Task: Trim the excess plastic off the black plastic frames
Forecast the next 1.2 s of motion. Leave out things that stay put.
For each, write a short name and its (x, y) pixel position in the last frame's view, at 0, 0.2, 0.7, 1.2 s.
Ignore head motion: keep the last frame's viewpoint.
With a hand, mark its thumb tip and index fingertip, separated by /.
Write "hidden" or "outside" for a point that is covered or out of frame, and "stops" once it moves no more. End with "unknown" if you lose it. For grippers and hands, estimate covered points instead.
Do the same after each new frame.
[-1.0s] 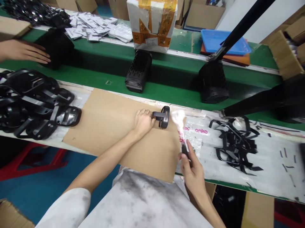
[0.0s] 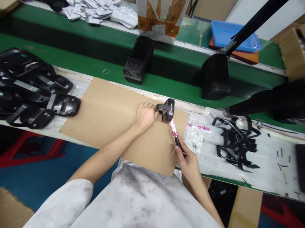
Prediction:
tape-wrapped hammer with black handle: (175, 134) (193, 126) (185, 130) (184, 134)
right hand: (178, 148)/(179, 136) (186, 147)/(192, 136) (186, 146)/(188, 135) (186, 146)/(183, 137)

